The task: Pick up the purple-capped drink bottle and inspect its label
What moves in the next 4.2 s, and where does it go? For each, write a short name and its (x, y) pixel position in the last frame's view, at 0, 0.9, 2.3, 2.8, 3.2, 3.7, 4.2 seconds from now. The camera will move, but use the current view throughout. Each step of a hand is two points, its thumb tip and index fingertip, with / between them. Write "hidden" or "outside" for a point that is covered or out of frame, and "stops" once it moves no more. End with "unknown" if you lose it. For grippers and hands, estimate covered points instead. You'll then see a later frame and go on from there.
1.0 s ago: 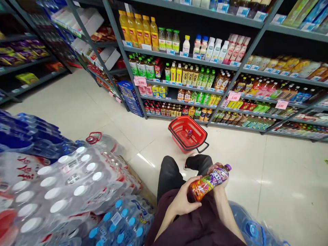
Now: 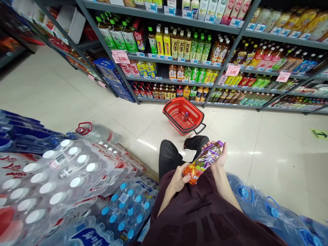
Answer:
left hand: (192, 175)/(194, 170) (200, 183)/(195, 161) (201, 185)/(196, 161) (199, 179)/(195, 159) (195, 177)/(194, 158) (197, 178)/(196, 161) (197, 177)/(197, 161)

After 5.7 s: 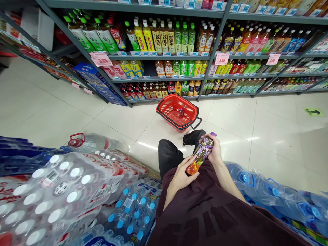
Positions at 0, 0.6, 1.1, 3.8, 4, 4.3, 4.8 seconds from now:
purple-capped iced tea bottle: (200, 154) (195, 157) (200, 157) hidden (284, 30) outside outside
left hand: (197, 173)/(196, 155) (181, 167)/(188, 152) (194, 170)/(191, 153) unknown

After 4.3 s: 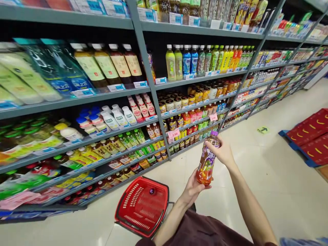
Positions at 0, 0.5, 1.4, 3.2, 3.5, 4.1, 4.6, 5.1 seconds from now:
purple-capped iced tea bottle: (208, 160) (198, 136) (159, 55) hidden hidden hidden hidden hidden
left hand: (205, 185)/(204, 166) (198, 146)/(191, 139) unknown
right hand: (205, 142)/(208, 138) (194, 132)/(195, 120) (151, 62)/(151, 41) (192, 149)/(194, 150) (195, 165)/(198, 166) (183, 185)/(186, 180) (162, 191)/(163, 185) (155, 193)/(153, 189)

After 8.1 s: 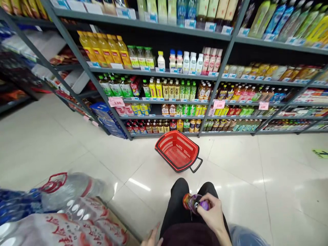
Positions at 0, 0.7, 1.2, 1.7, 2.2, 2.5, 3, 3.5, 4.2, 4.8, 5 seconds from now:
purple-capped iced tea bottle: (194, 203) (190, 231) outside (195, 238) (189, 228) (187, 238) (190, 234) (193, 231) (191, 237) (183, 243) (186, 235)
right hand: (199, 206)/(200, 205) (187, 214)/(179, 206) (197, 185)/(182, 184) (209, 186)/(196, 183) (201, 180)/(191, 180) (198, 188)/(185, 183) (204, 180)/(195, 183) (203, 179)/(194, 183) (193, 182)/(185, 189) (187, 183)/(179, 190) (195, 178)/(187, 184)

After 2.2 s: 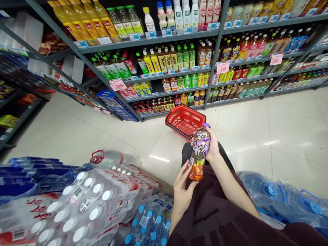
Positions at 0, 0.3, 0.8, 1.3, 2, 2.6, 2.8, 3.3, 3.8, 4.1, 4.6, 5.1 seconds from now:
purple-capped iced tea bottle: (199, 153) (199, 158) (200, 156) (202, 155) (201, 158) (197, 162) (198, 157) (198, 155) (197, 156) (197, 158) (202, 162) (201, 161)
left hand: (195, 181)/(191, 166) (193, 182)/(191, 171) (194, 181)/(189, 166) (194, 181)/(192, 168) (198, 184)/(197, 167) (196, 185)/(192, 166) (193, 181)/(192, 168) (191, 179)/(189, 168) (189, 182)/(197, 167) (194, 183)/(197, 166) (201, 187)/(193, 165) (199, 184)/(193, 164)
right hand: (206, 128)/(198, 130) (203, 131)/(193, 132) (209, 127)/(201, 131) (208, 127)/(200, 132) (199, 131)/(193, 137) (194, 133)/(189, 139) (201, 130)/(195, 134) (202, 129)/(197, 133) (198, 131)/(193, 135) (196, 135)/(190, 137) (202, 133)/(197, 138) (200, 133)/(195, 139)

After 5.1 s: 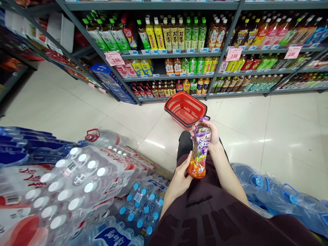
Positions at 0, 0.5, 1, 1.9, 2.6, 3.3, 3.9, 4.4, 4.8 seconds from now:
purple-capped iced tea bottle: (200, 149) (198, 147) (201, 150) (200, 149) (200, 150) (192, 148) (192, 149) (194, 149) (195, 148)
left hand: (195, 171)/(190, 152) (190, 168)/(192, 152) (196, 172)/(191, 154) (198, 173)/(190, 152) (197, 172)/(191, 152) (196, 170)/(184, 152) (195, 173)/(184, 152) (188, 173)/(183, 151) (192, 171)/(184, 151)

